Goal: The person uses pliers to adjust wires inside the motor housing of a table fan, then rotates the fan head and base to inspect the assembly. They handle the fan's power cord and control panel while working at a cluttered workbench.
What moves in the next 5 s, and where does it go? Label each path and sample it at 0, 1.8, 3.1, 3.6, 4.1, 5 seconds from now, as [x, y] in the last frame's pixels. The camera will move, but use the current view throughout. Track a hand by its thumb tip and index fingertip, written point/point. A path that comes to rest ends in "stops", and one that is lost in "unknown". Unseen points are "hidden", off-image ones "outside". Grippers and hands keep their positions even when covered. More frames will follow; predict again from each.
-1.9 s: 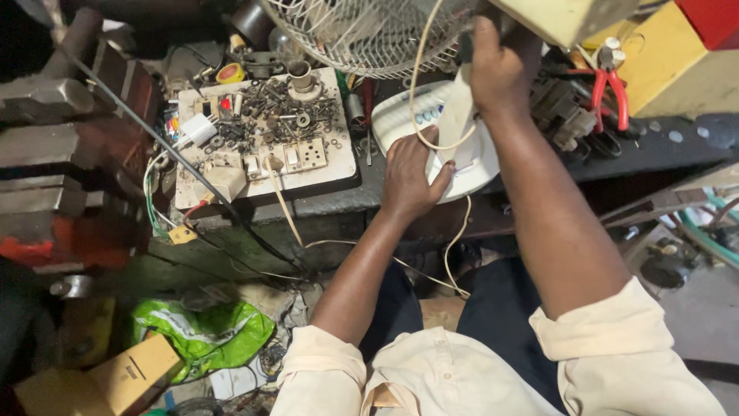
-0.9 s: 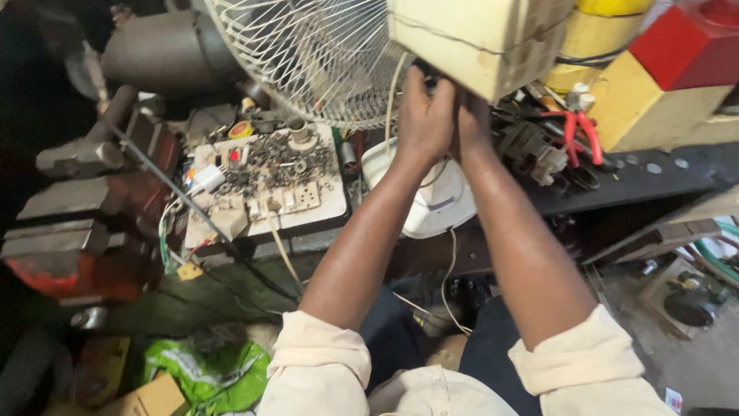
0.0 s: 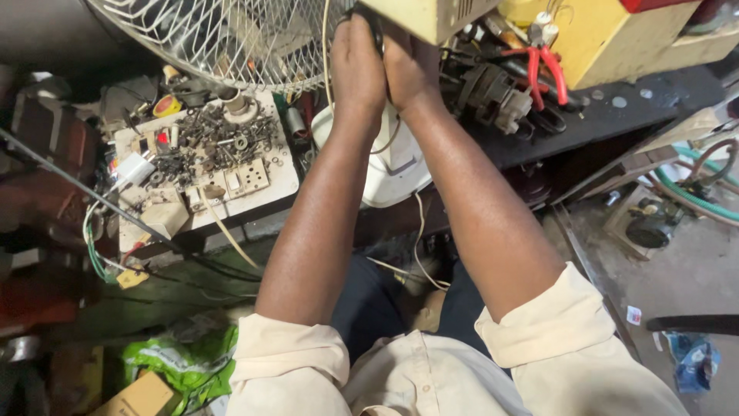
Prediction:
cream table fan: [318, 35] hidden [311, 66] [314, 71] [317, 76] [316, 57]

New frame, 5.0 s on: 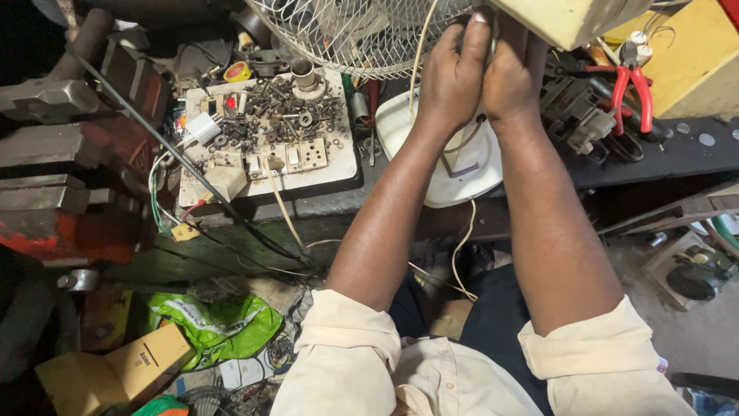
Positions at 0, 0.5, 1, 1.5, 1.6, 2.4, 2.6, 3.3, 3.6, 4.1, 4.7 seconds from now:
cream table fan: [416, 40] [414, 37] [417, 45] [419, 47] [416, 41] [409, 27] [410, 25] [434, 14] [428, 7] outside outside
left hand: [479, 25]/[479, 52] [476, 24]/[477, 53] [480, 28]/[480, 57] [480, 28]/[480, 46] [478, 28]/[477, 37] [473, 29]/[474, 41] [472, 25]/[475, 40] [470, 30]/[473, 48] [463, 34]/[468, 43] [441, 36]/[457, 38] outside
right hand: [488, 26]/outside [487, 25]/outside [506, 21]/[498, 1] [492, 33]/[507, 6] [487, 36]/[505, 6] [475, 39]/[482, 13] [487, 30]/[485, 7] [494, 24]/[486, 8] [497, 26]/[487, 11] [470, 44]/[469, 23] outside

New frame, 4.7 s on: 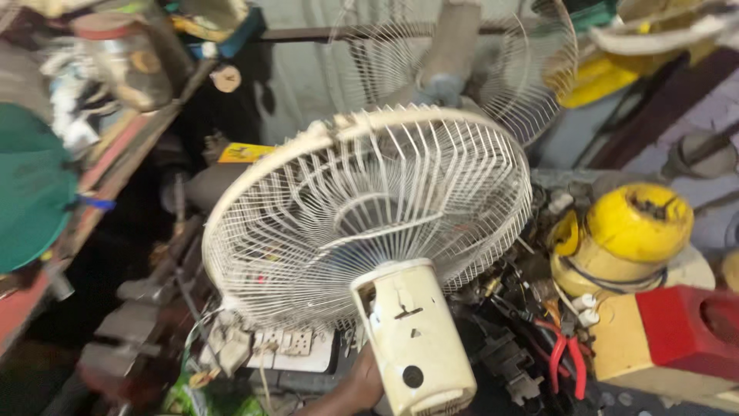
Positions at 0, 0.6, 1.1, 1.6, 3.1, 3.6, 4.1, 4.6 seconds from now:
cream table fan: [381, 254] [398, 239] [397, 257] [354, 228] [363, 222] [401, 246] [408, 271] [384, 252]
left hand: [396, 345]/[409, 327] [394, 331]/[406, 316] [373, 359]/[366, 336] [393, 382]/[364, 291] [369, 370]/[331, 296] [402, 381]/[362, 304] outside/[367, 322] outside/[291, 359]
right hand: [391, 324]/[388, 309] [419, 374]/[406, 353] [440, 373]/[438, 344] [425, 389]/[390, 290] [450, 395]/[428, 304] outside/[631, 397] [539, 394]/[557, 357] [453, 299]/[460, 287]

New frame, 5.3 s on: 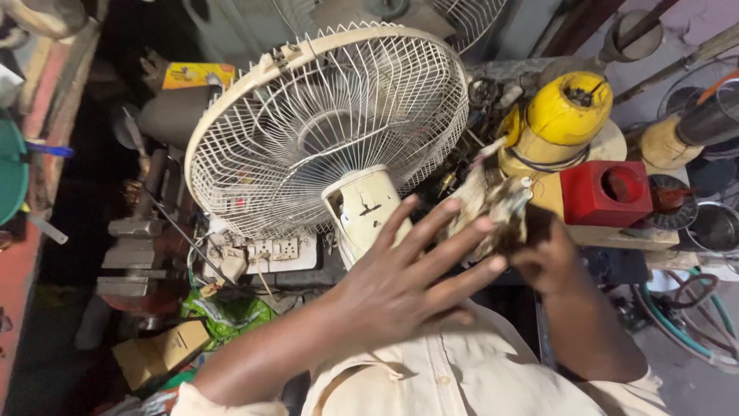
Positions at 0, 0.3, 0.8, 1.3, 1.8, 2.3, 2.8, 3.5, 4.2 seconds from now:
cream table fan: [346, 171] [346, 171] [346, 171] [346, 171] [346, 171] [346, 171] [346, 171] [346, 171] [369, 162]
dirty crumpled rag: [491, 206] [419, 217] [515, 271] [485, 282] [551, 285] [517, 292] [503, 251] [531, 223] [465, 251]
left hand: [469, 325]/[493, 259] [403, 236]/[420, 198] [510, 299]/[475, 260] [503, 266]/[460, 280] [541, 316]/[541, 254] [476, 320]/[498, 279] [484, 301]/[508, 259] [323, 280]/[336, 282] [399, 248]/[372, 223]
right hand: [497, 240]/[493, 216] [485, 297]/[473, 272] [481, 368]/[466, 342] [484, 311]/[479, 303] [473, 334]/[461, 306] [508, 378]/[479, 338] [479, 290]/[470, 260] [561, 207]/[537, 209] [457, 237]/[451, 237]

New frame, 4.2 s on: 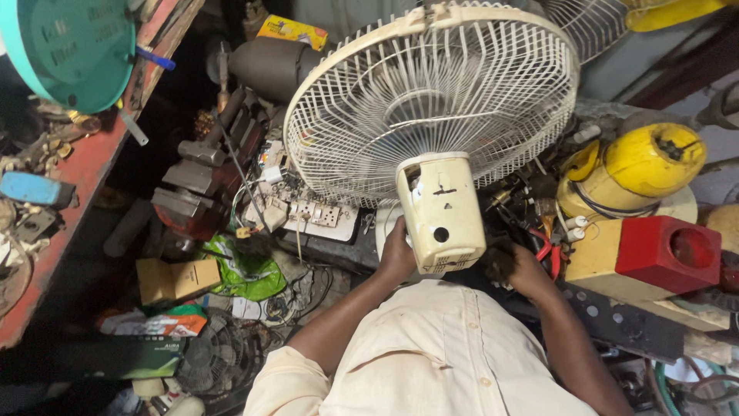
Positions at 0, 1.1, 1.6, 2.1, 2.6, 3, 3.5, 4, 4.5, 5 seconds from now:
cream table fan: [433, 156] [415, 162] [394, 173] [409, 180] [469, 145] [520, 168] [504, 191] [499, 212] [480, 201] [457, 193]
dirty crumpled rag: [497, 268] hidden hidden hidden hidden [463, 276] [442, 285] [421, 295] [422, 291] [398, 295]
left hand: [438, 246]/[417, 215] [413, 219]/[424, 211] [412, 216]/[427, 209] [406, 208]/[422, 201] [386, 168]/[397, 170] [401, 193]/[406, 193] [419, 202]/[424, 197] [417, 208]/[428, 197] [418, 224]/[410, 219] [422, 211]/[427, 216]
right hand: [493, 252]/[486, 251] [472, 241]/[469, 243] [446, 198]/[447, 201] [458, 210]/[458, 207] [457, 227]/[457, 224] [454, 251]/[454, 250] [434, 272]/[433, 269] [426, 280]/[431, 264] [423, 273]/[439, 258] [402, 281]/[402, 274]

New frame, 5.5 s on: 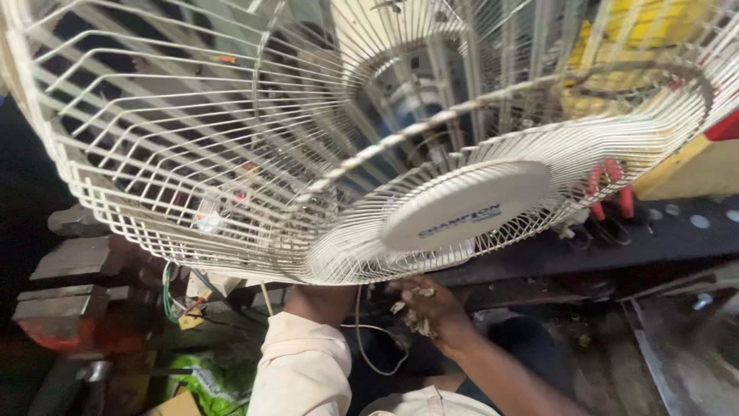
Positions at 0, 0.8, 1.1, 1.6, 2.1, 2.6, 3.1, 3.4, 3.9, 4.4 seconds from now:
cream table fan: [381, 144] [387, 155] [374, 169] [379, 169] [394, 172] [415, 164] [430, 163] [444, 157] [414, 159] [408, 161]
dirty crumpled rag: [416, 312] [466, 315] [507, 326] [511, 289] hidden hidden hidden hidden hidden hidden
left hand: [380, 154]/[391, 153] [371, 153]/[375, 142] [367, 160]/[367, 148] [371, 193]/[370, 176] [409, 255]/[413, 231] [408, 269]/[399, 242] [404, 272]/[392, 246] [387, 270]/[382, 250] [378, 264]/[372, 245] [379, 265]/[375, 249]
right hand: [407, 292]/[398, 281] [453, 295]/[447, 289] [517, 298]/[501, 292] [511, 293]/[516, 270] [453, 231]/[450, 217] [449, 170]/[446, 153] [450, 231]/[445, 215] [427, 256]/[429, 243] [393, 277]/[389, 253] [441, 277]/[412, 255]

